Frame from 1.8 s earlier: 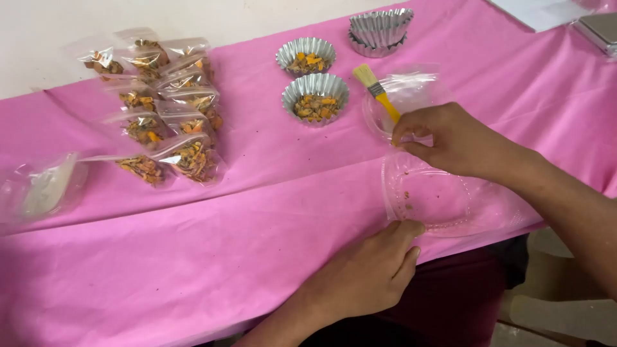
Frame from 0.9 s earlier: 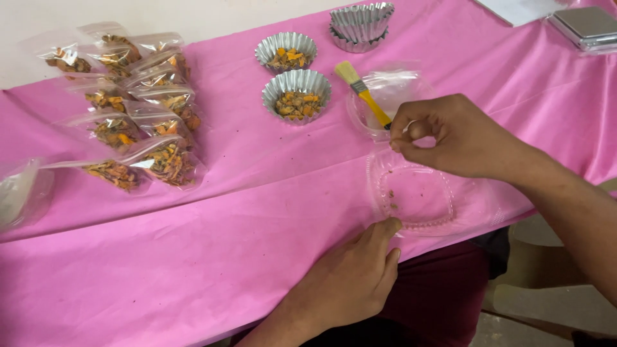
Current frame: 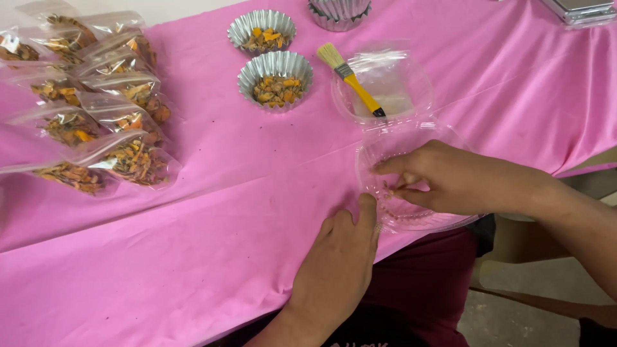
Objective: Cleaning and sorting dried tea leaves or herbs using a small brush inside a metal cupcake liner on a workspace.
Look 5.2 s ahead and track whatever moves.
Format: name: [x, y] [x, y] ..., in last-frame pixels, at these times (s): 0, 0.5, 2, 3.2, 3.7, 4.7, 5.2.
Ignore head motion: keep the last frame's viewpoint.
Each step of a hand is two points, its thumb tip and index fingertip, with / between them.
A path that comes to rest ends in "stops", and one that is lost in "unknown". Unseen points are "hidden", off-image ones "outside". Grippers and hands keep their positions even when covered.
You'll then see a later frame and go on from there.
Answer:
yellow-handled brush: [351, 80] [351, 80] [351, 80] [341, 26] [308, 144] [296, 144] [303, 115]
fluted metal cup full of dried herbs: [276, 82] [276, 82] [281, 166] [272, 176] stops
clear plastic clamshell container: [405, 154] [410, 156] [415, 132] stops
orange dried herb slice: hidden hidden hidden [268, 149] [251, 167] [280, 175] [294, 233]
left hand: [352, 239]/[372, 205] [364, 257]/[376, 215] [248, 154]/[244, 175] [265, 160]/[273, 153] [242, 166]/[268, 143] [275, 167]/[271, 173] [264, 167]/[277, 169]
right hand: [402, 198]/[366, 173] [422, 187]/[408, 186] [436, 205]/[425, 195] [354, 41]/[353, 33] [345, 151]/[330, 149] [280, 175]/[301, 184] [292, 130]/[298, 132]

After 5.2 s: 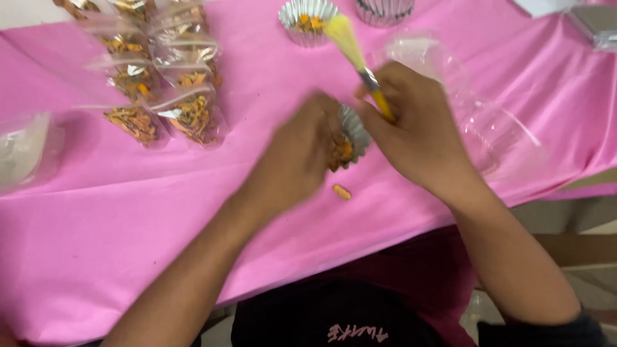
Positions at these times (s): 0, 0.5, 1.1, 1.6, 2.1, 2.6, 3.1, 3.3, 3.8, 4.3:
yellow-handled brush: [371, 85] [421, 160] [389, 114] [378, 93] [383, 167] [525, 212] [435, 162] [428, 153] [358, 71] [341, 66]
orange dried herb slice: [342, 192] [339, 160] [336, 121] [314, 111] [311, 113] [469, 159] stops
left hand: [323, 131]/[336, 134] [318, 211]/[337, 213] [338, 104]/[364, 101] [306, 99]/[321, 106] [313, 104]/[326, 103] [475, 119]/[480, 108] [297, 139]/[288, 152] [281, 151]/[289, 154] [319, 107]/[314, 121] [331, 100]/[336, 119]
right hand: [352, 100]/[358, 103] [401, 184]/[386, 173] [329, 127]/[337, 126] [392, 108]/[388, 91] [403, 188]/[373, 165] [510, 234]/[511, 207] [437, 187]/[421, 178] [431, 189]/[412, 167] [375, 113]/[374, 103] [331, 106]/[330, 104]

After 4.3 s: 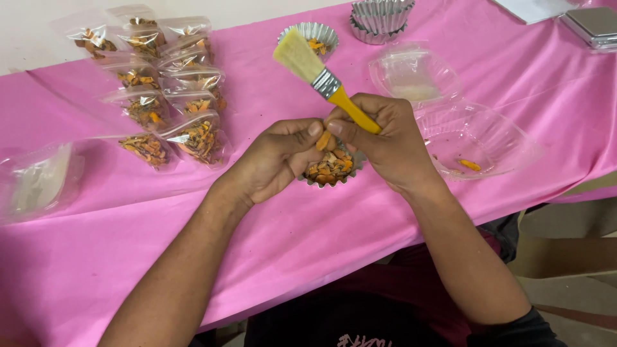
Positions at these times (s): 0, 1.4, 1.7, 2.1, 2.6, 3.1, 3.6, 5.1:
yellow-handled brush: [333, 90] [377, 145] [345, 105] [339, 106] [370, 167] [368, 181] [403, 163] [393, 156]
long orange dried herb slice: [324, 140] [328, 133] [334, 141] [330, 137] [327, 125] [343, 117] [459, 142] [445, 156]
left hand: [327, 119]/[333, 137] [328, 129]/[320, 139] [332, 134]/[333, 144] [332, 122]/[344, 132] [320, 121]/[330, 134] [341, 112]/[344, 123] [467, 129]/[453, 134] [325, 132]/[331, 140]
right hand: [329, 123]/[328, 122] [399, 176]/[400, 148] [335, 139]/[339, 126] [337, 134]/[339, 117] [388, 183]/[379, 163] [387, 196]/[371, 180] [410, 175]/[408, 149] [407, 183]/[406, 162]

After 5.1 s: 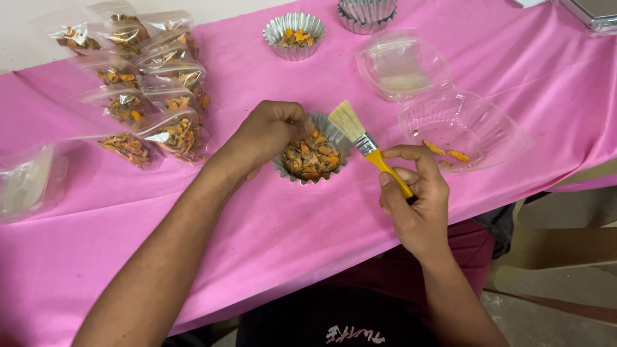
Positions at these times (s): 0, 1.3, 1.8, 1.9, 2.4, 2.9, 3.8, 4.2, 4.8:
yellow-handled brush: [371, 151] [309, 96] [309, 92] [327, 94] [332, 162] [343, 112] [337, 142] [344, 147] [363, 147]
small orange dried herb chunk: hidden [285, 131] [279, 122] [271, 119] [275, 124] [284, 134] [292, 127] hidden hidden
left hand: [306, 127]/[312, 136] [296, 129]/[310, 113] [288, 121]/[306, 108] [283, 117]/[301, 105] [277, 122]/[296, 122] [290, 128]/[289, 140] [294, 116]/[293, 130] [294, 124]/[290, 137] [312, 152]/[313, 150]
right hand: [386, 178]/[385, 157] [307, 126]/[302, 127] [306, 118]/[298, 101] [347, 121]/[348, 69] [358, 176]/[335, 155] [364, 145]/[335, 129] [355, 166]/[350, 142] [362, 166]/[350, 149] [380, 171]/[373, 150]

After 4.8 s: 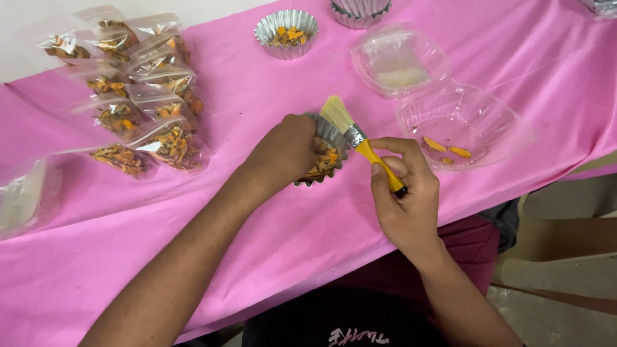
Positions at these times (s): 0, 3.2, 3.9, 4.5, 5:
yellow-handled brush: [362, 144] [268, 346] [385, 158] [326, 174] [352, 104]
small pale orange dried herb piece: hidden hidden hidden [297, 124] [311, 135]
left hand: [310, 151]/[310, 148] [290, 154]/[297, 157] [310, 152]/[332, 163] [293, 120]/[294, 136] [305, 132]/[305, 144]
right hand: [380, 168]/[373, 146] outside [407, 199]/[394, 212] [348, 203]/[331, 179] [337, 146]/[330, 134]

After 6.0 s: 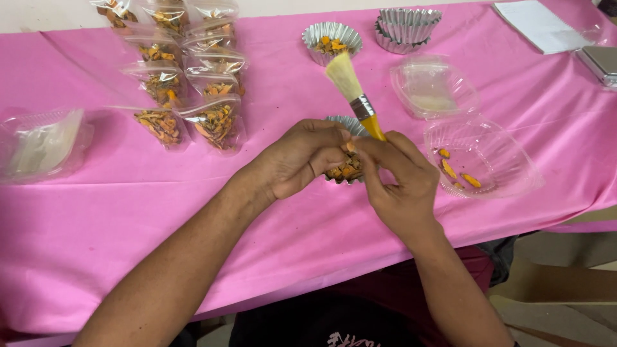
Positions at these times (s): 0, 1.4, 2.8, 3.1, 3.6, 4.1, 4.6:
yellow-handled brush: [367, 116] [390, 169] [426, 163] [414, 165] [395, 115] [383, 106] [390, 162]
small pale orange dried herb piece: [350, 146] [460, 179] [460, 179] [460, 179] [460, 179] [460, 179] hidden
round tan dried herb slice: hidden hidden [347, 134] [350, 137] [372, 139] [363, 129] [348, 117]
left hand: [348, 134]/[352, 142] [484, 127]/[478, 132] [346, 136]/[341, 141] [351, 143]/[342, 146] [347, 151]/[366, 151] [349, 130]/[351, 138] [340, 118]/[336, 133]
right hand: [361, 148]/[356, 145] [403, 193]/[393, 166] [444, 186]/[441, 166] [429, 190]/[424, 168] [382, 150]/[377, 133] [369, 135]/[370, 126] [411, 186]/[396, 164]

